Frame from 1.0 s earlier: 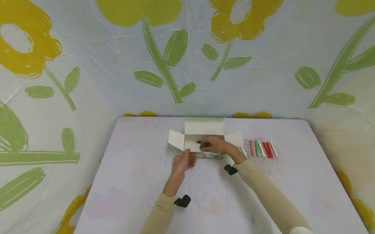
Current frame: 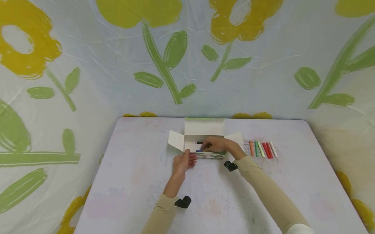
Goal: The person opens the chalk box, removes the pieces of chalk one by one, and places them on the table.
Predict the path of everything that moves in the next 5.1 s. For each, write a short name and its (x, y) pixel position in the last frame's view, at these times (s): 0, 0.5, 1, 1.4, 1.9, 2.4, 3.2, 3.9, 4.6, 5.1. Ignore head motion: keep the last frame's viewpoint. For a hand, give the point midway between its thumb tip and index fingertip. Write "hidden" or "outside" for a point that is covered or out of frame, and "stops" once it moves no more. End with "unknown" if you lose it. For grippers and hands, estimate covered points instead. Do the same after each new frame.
dark blue chalk stick: (200, 151) (211, 143) (224, 137) (241, 135) (261, 140) (271, 143) (279, 147) stops
right hand: (208, 151) (216, 143) (231, 136) (248, 134) (268, 138) (277, 141) (287, 147) (285, 138) (271, 129) (254, 127)

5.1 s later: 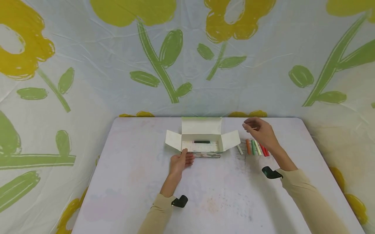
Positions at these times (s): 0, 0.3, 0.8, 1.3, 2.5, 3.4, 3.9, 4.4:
light blue chalk stick: hidden hidden hidden hidden (200, 144) (226, 129) (243, 125) (260, 130)
right hand: (250, 124) (238, 127) (220, 135) (206, 146) (207, 146) (232, 129) (250, 124) (266, 129)

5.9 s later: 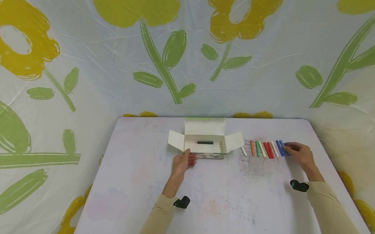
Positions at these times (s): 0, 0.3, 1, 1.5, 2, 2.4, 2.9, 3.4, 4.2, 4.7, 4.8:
right hand: (292, 146) (293, 144) (287, 135) (277, 130) (261, 127) (247, 128) (238, 126) (223, 132) (210, 144) stops

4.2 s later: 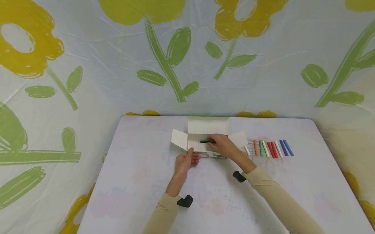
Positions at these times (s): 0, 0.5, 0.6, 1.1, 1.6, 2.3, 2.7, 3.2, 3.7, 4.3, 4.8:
black chalk stick: (207, 142) (207, 143) (207, 144) (205, 144) (205, 141) (211, 139) (218, 135) (233, 128) (251, 127) (257, 137) (252, 143)
right hand: (214, 143) (213, 145) (213, 145) (215, 145) (212, 145) (216, 141) (223, 135) (239, 127) (259, 126) (265, 136) (259, 142)

